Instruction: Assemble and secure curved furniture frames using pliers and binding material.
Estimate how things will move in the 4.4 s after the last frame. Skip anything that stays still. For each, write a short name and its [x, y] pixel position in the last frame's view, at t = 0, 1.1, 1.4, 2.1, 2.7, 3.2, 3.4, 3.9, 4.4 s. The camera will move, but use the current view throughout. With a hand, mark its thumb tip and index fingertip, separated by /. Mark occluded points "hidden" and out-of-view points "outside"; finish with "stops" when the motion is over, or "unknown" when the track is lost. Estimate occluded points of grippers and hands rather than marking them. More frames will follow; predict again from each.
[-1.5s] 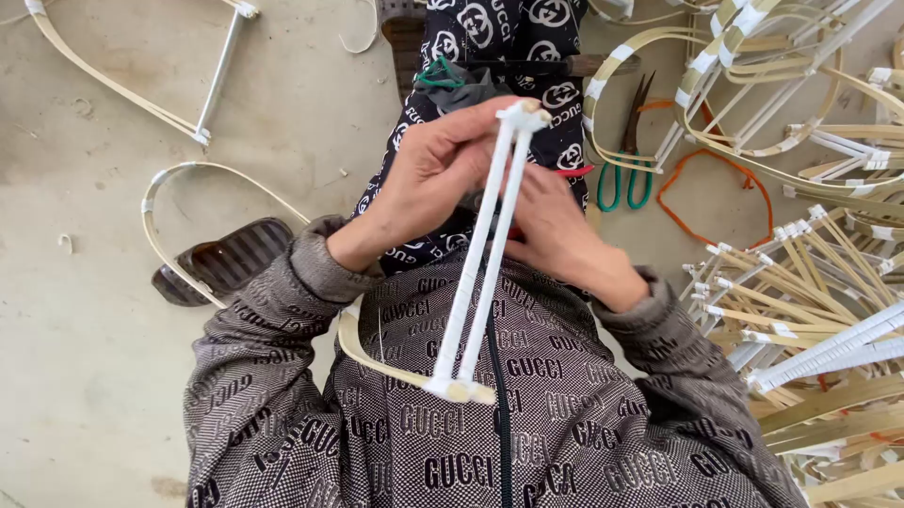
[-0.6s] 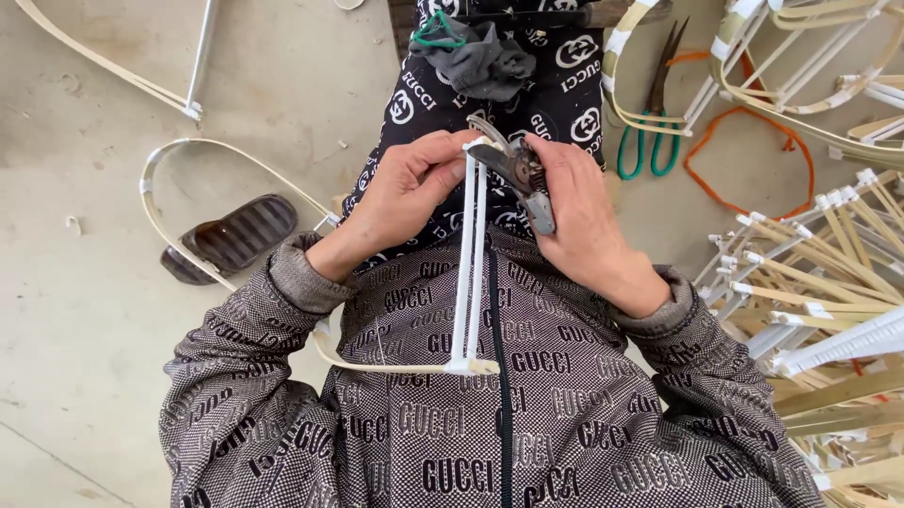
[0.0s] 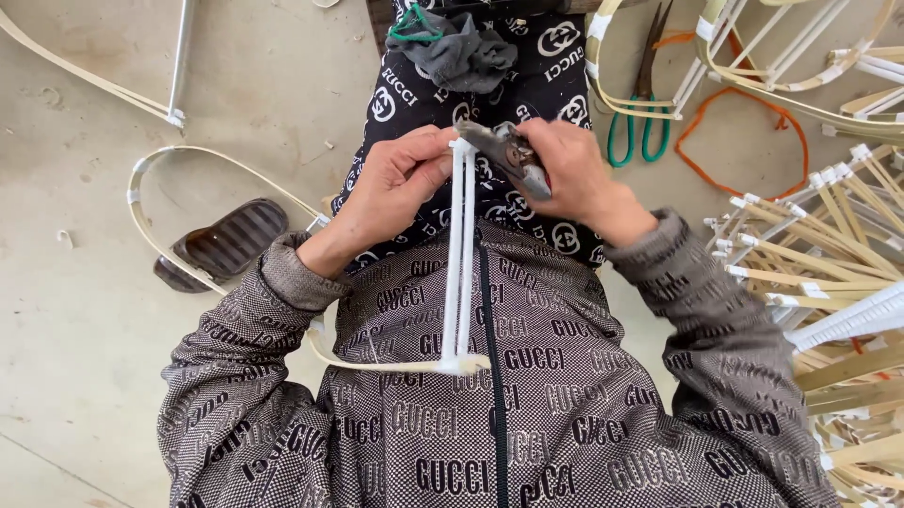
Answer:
curved bamboo frame with white crossbar: [417, 282] [397, 100] hidden hidden hidden hidden hidden hidden hidden
curved bamboo frame with white crossbar: [223, 229] [223, 229] [223, 229] [167, 202] [398, 140] [215, 233] [472, 211] [345, 188] [350, 111]
red-handled pruning shears: [511, 155] [483, 200] stops
left hand: [456, 163]/[477, 139] [273, 53]/outside [235, 113]/[196, 65] [72, 171]/[86, 158] [213, 32]/[222, 29] [308, 16]/[351, 45] [345, 29]/[383, 48] [376, 58]/[410, 69] [396, 18]/outside
right hand: [512, 171]/[519, 135] [494, 184]/[486, 156] [734, 6]/outside [563, 63]/[555, 16] [452, 201]/[436, 158] [437, 139]/[406, 132] [420, 172]/[396, 154] [417, 197]/[397, 186] [409, 153]/[409, 167]

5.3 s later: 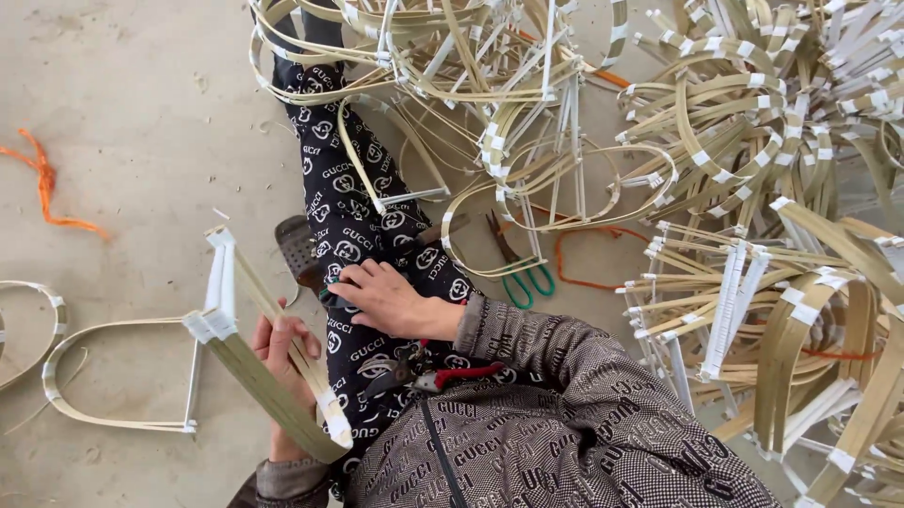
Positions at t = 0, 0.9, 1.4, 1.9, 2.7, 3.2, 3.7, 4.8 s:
curved bamboo frame with white crossbar: [261, 346] [381, 303] [362, 310] [385, 253] [398, 254] [428, 259] [398, 257] [378, 260]
gray cloth with green trim: [353, 286] [353, 309] [378, 286] [361, 223] [367, 228] [377, 273] [368, 207] [409, 213]
left hand: [282, 318]/[288, 299] [305, 308]/[343, 291] [327, 309]/[323, 278] [385, 305]/[402, 292] [386, 316]/[397, 291] [383, 324]/[391, 298] [382, 321]/[390, 297] [389, 340]/[395, 315]
right hand: [355, 321]/[329, 288] [342, 323]/[339, 302] [359, 303]/[359, 285] [387, 228]/[385, 227] [381, 230]/[390, 221] [375, 275]/[386, 265] [375, 217]/[389, 220] [395, 219]/[387, 221]

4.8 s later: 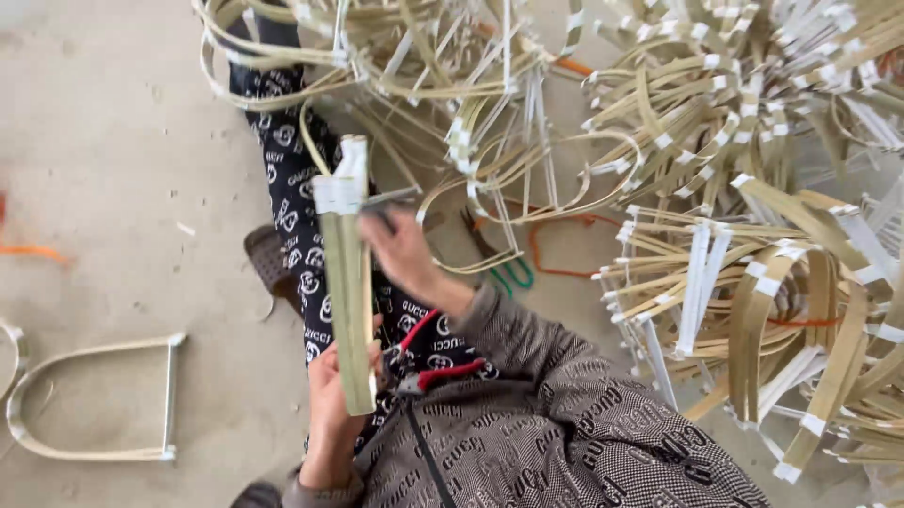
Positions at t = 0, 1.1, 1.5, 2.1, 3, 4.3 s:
curved bamboo frame with white crossbar: [349, 268] [359, 273] [253, 282] [209, 283] [291, 256] [285, 327]
gray cloth with green trim: [376, 216] [361, 171] [370, 207] [350, 255] [358, 132] [292, 261]
left hand: [373, 348]/[376, 321] [380, 348]/[380, 319] [152, 355]/[205, 338] [225, 390]/[234, 355] [277, 388]/[289, 351] [265, 406]/[285, 374]
right hand: [362, 223]/[354, 227] [367, 173]/[357, 170] [370, 219]/[356, 210] [333, 262]/[326, 216] [318, 129]/[336, 131] [301, 273]/[304, 265]

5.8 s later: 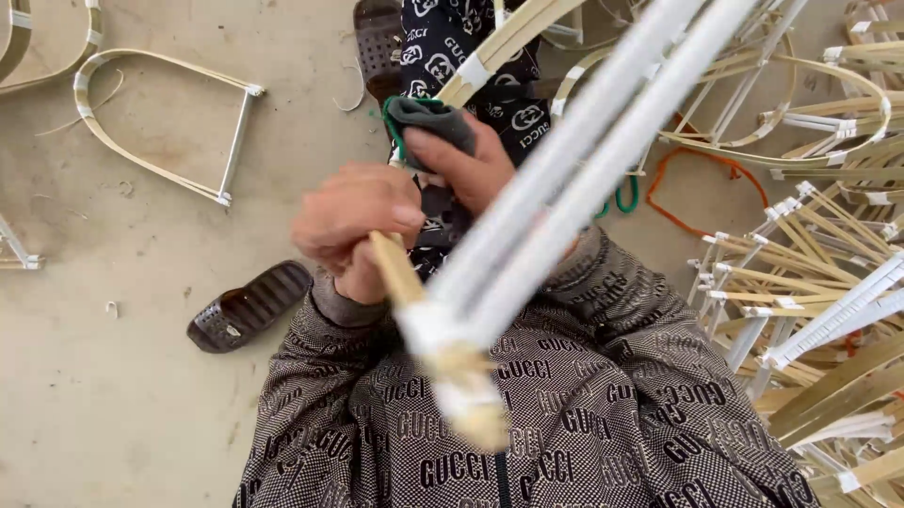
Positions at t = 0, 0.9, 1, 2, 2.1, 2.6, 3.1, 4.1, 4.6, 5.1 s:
curved bamboo frame with white crossbar: [501, 212] [480, 112] [487, 107] [405, 146] [408, 155] [401, 164] hidden hidden hidden hidden
curved bamboo frame with white crossbar: [169, 121] [169, 121] [169, 121] [169, 121] [169, 121] [169, 121] [169, 121] [325, 171] [328, 155] [374, 137]
gray cloth with green trim: [428, 130] [525, 100] [547, 39] [544, 190] [539, 204] [492, 208] [668, 26] [468, 172] stops
left hand: [375, 253]/[412, 216] [401, 228]/[418, 196] [395, 228]/[415, 194] [286, 76]/[241, 17] [295, 70]/[255, 26] [331, 92]/[323, 51] [225, 162]/[191, 144] [278, 185]/[293, 163] [161, 190]/[312, 156] [294, 201]/[376, 180]
right hand: [420, 145]/[417, 139] [483, 106]/[484, 100] [535, 41]/[540, 26] [512, 192]/[526, 161] [503, 210]/[516, 174] [477, 216]/[466, 203] outside unknown

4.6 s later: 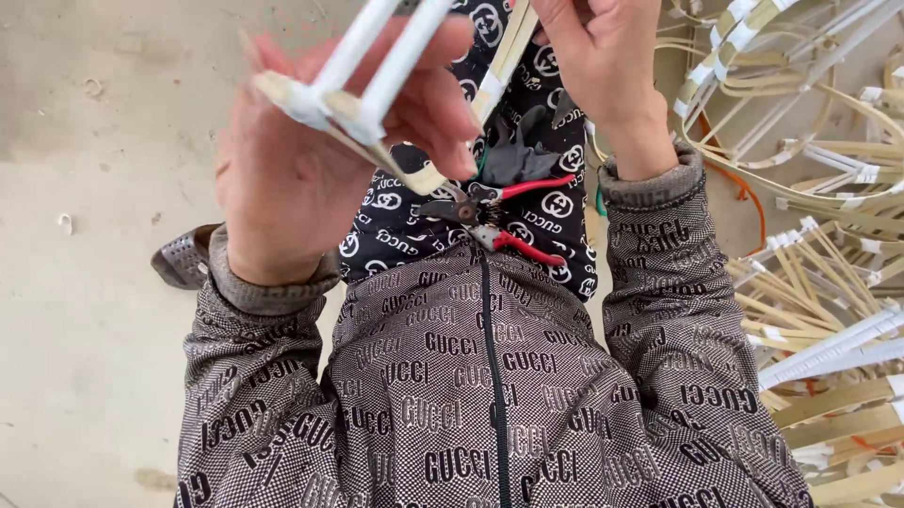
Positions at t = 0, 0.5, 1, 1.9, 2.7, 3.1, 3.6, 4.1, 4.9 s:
curved bamboo frame with white crossbar: [410, 78] [480, 70] [508, 41] [428, 174] [415, 278] [420, 328] [409, 336] [405, 332] [388, 292]
red-handled pruning shears: [487, 217] [487, 217] [487, 217] [487, 217] [487, 217] [487, 217] [487, 217] [487, 217] [562, 165]
left hand: [246, 57]/[430, 70] [432, 123]/[509, 124] [446, 112]/[502, 119] [432, 5]/outside [463, 167]/[485, 156] [479, 234]/[493, 233] [479, 261]/[491, 260] [472, 245]/[487, 245] [438, 166]/[459, 148]
right hand: outside [532, 7]/[519, 12] [526, 26]/[510, 12] [554, 129]/[562, 85] [520, 193]/[515, 166] [511, 250]/[528, 243] [503, 271]/[520, 279] [498, 250]/[504, 260] [535, 189]/[528, 155]

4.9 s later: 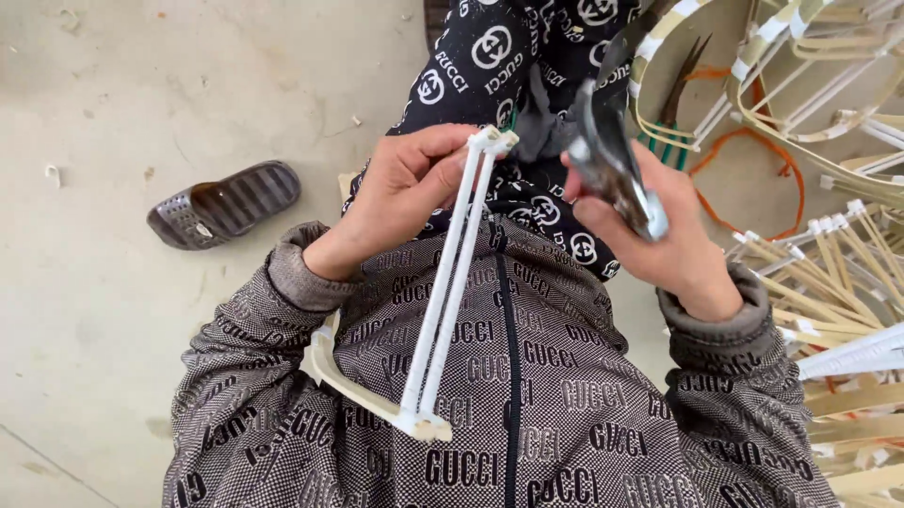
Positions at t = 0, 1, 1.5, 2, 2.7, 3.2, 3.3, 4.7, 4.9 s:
curved bamboo frame with white crossbar: [403, 303] [432, 318] [422, 289] [425, 298] [418, 137] [465, 241] [468, 250] [484, 142] [497, 162]
red-handled pruning shears: [614, 162] [587, 176] [616, 167] [546, 198] [622, 146] [615, 114] [624, 109] [583, 235] [583, 235]
left hand: [473, 160]/[499, 139] [489, 168]/[514, 155] [489, 161]/[516, 131] [498, 181]/[524, 162] outside [506, 156]/[549, 103] [543, 139]/[585, 83] [564, 21]/outside [561, 35]/outside
right hand: [582, 199]/[580, 156] [560, 206]/[551, 180] [572, 196]/[575, 150] [554, 227]/[564, 153] [569, 176]/[580, 138] [533, 125]/[546, 107] [537, 131]/[553, 102] [614, 35]/outside [620, 25]/outside

